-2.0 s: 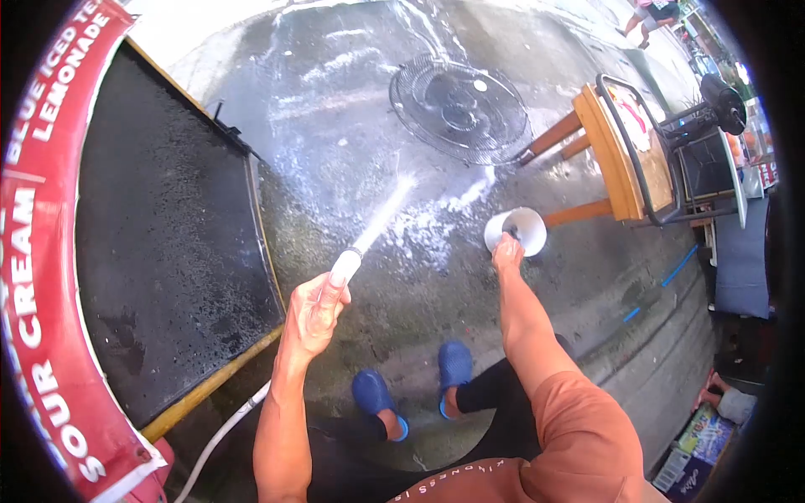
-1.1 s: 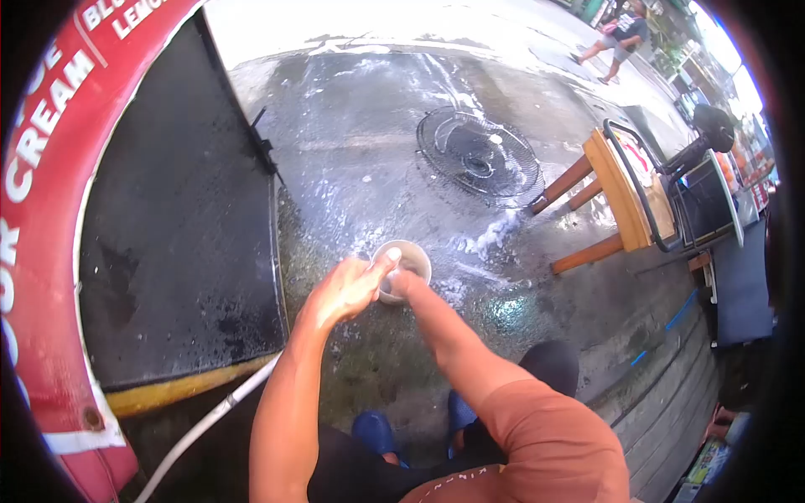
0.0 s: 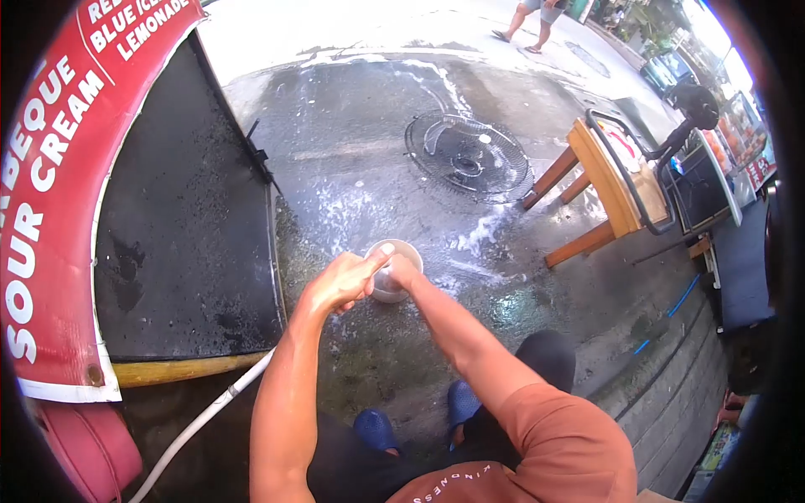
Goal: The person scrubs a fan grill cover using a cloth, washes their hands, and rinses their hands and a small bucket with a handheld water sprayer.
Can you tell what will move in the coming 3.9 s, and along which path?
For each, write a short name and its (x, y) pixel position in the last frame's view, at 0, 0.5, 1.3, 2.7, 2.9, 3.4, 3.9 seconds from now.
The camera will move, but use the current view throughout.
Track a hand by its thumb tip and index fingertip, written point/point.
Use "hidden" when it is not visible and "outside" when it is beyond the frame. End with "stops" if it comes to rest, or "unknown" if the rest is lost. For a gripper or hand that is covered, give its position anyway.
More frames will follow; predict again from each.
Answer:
right hand: (381, 271)/(379, 264) (384, 270)/(382, 261) (371, 266)/(371, 255) (366, 258)/(366, 263) (376, 279)/(379, 277) (379, 249)/(374, 252) (382, 269)/(383, 262)

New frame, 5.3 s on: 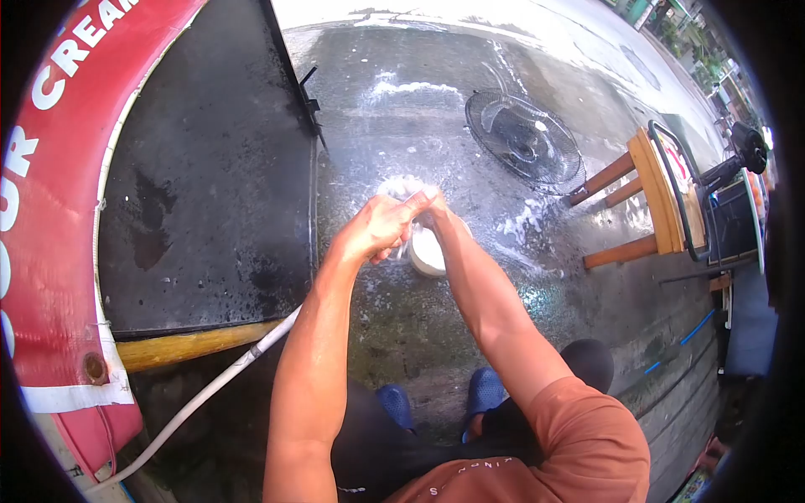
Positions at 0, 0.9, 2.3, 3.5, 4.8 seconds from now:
white handheld water sprayer: (424, 196) (424, 200) (432, 181) (453, 211) (426, 230)
small white bucket: (435, 246) (441, 240) (439, 211) (449, 228) (449, 228)
dark scrubbing cloth: hidden hidden hidden (447, 244) (475, 233)
left hand: (433, 189)/(402, 236) (431, 193)/(398, 236) (441, 176)/(408, 225) (465, 206)/(423, 246) (451, 223)/(422, 252)
right hand: (403, 183)/(396, 186) (433, 267)/(437, 261) (442, 208)/(443, 202) (426, 207)/(421, 215) (434, 235)/(434, 224)

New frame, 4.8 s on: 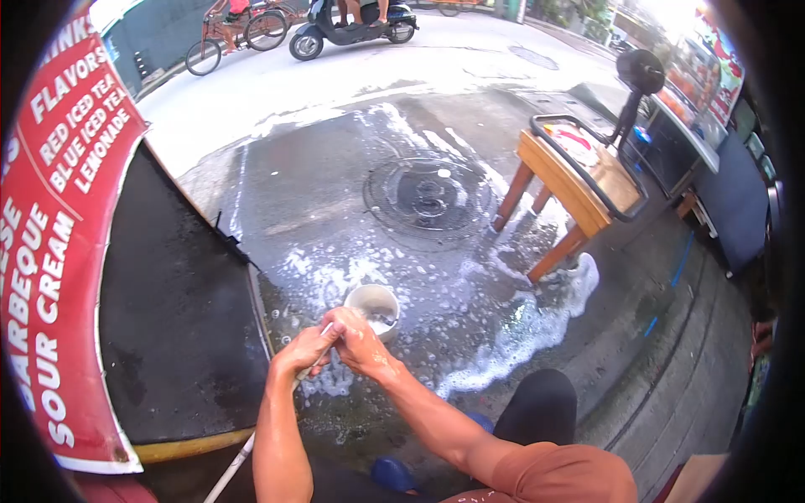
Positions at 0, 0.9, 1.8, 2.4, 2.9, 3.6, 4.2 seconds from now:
white handheld water sprayer: (327, 332) (307, 391) (304, 333) (325, 340) (333, 341) stops
dark scrubbing cloth: (381, 316) (381, 316) (381, 316) (381, 340) (380, 352) stops
left hand: (340, 321)/(335, 349) (325, 320)/(321, 330) (305, 332)/(305, 353) (324, 338)/(325, 365) (337, 340)/(329, 365) stops
right hand: (337, 333)/(330, 326) (319, 395)/(305, 386) (322, 338)/(311, 313) (363, 336)/(369, 335) (375, 344)/(378, 343) (385, 355)/(386, 350) (384, 356)/(386, 352)

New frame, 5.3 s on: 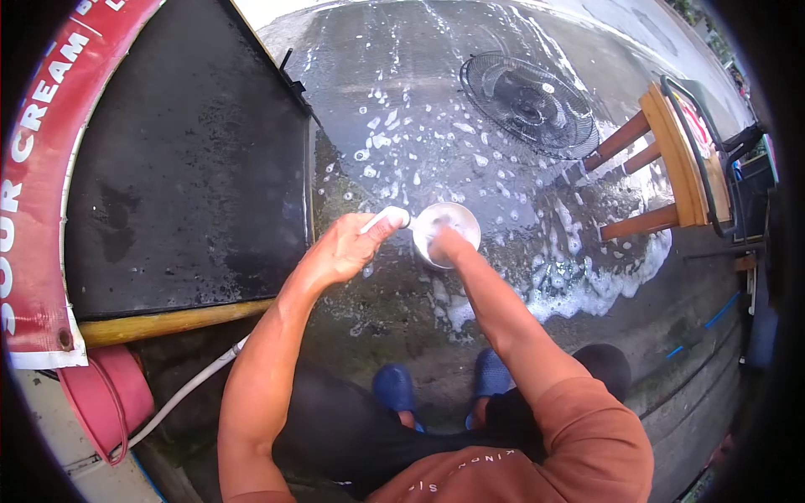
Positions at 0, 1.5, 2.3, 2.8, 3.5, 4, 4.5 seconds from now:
white handheld water sprayer: (390, 219) (387, 216) (379, 205) (365, 202) (365, 204) (355, 194) (336, 182)
small white bucket: (447, 235) (447, 235) (447, 235) (447, 235) (447, 235) (446, 235) (407, 207)
dark scrubbing cloth: hidden (444, 244) (434, 224) (387, 178) (408, 175) (429, 188) (450, 202)
left hand: (400, 218)/(384, 245) (399, 213)/(378, 247) (387, 207)/(372, 234) (376, 201)/(355, 232) (378, 204)/(355, 233) (369, 191)/(345, 219) (347, 176)/(334, 206)
right hand: (433, 250)/(435, 248) (432, 231)/(434, 228) (431, 198)/(436, 190) (388, 161)/(381, 167) (395, 170)/(397, 188) (437, 273)/(437, 270) (430, 194)/(432, 195)

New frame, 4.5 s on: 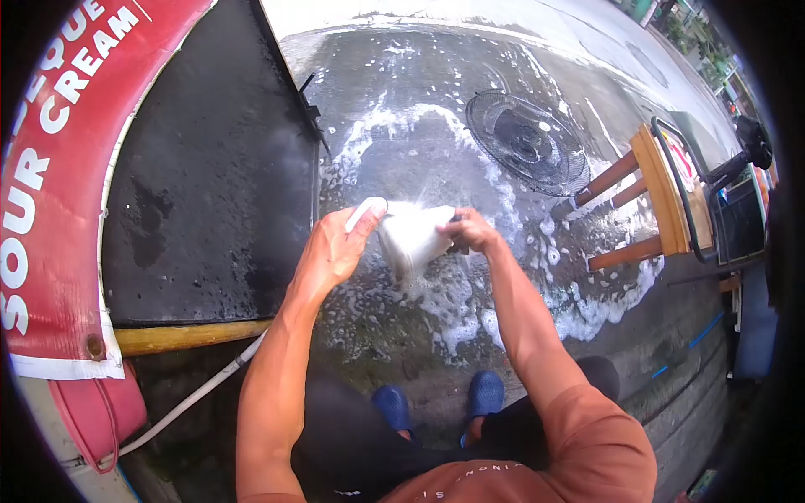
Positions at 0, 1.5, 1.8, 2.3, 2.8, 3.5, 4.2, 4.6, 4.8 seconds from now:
white handheld water sprayer: (369, 210) (409, 225) (409, 226) (408, 225) (412, 228) (391, 229) (370, 279) (372, 288) (371, 287)
small white bucket: (415, 236) (438, 253) stops
dark scrubbing cloth: (457, 234) (438, 225) (412, 207) (426, 206) (422, 260) (437, 257) stops
left hand: (384, 205)/(362, 232) (423, 227)/(397, 248) (422, 227)/(396, 249) (418, 225)/(391, 249) (425, 227)/(396, 255) (394, 227)/(381, 242) (380, 192)/(367, 204) (365, 198)/(371, 193) (377, 194)/(371, 196)
right hand: (439, 225)/(440, 226) (426, 212)/(426, 217) (410, 200)/(406, 199) (418, 213)/(434, 202) (430, 250)/(434, 243) (394, 232)/(381, 242) (368, 279)/(368, 288) (365, 289)/(371, 295) (363, 290)/(370, 296)

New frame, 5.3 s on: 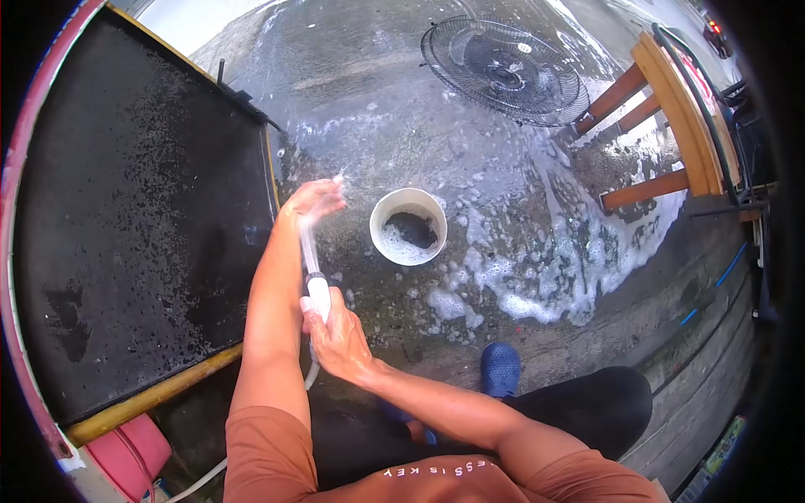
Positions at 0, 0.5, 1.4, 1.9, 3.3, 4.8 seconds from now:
white handheld water sprayer: (318, 296) (320, 296) (306, 242) (351, 260) (360, 250) (364, 252)
dark scrubbing cloth: (413, 229) (413, 229) (413, 229) (401, 231) (379, 214) (382, 230)
left hand: (336, 176)/(333, 183) (337, 187)/(336, 194) (296, 258)/(299, 256) (334, 263)/(340, 302) (347, 248)/(338, 296) (353, 247)/(342, 293)
right hand: (305, 304)/(321, 306) (307, 303)/(323, 305) (302, 235)/(303, 255) (399, 211)/(398, 210) (382, 208)/(384, 211) (379, 225)/(388, 220)

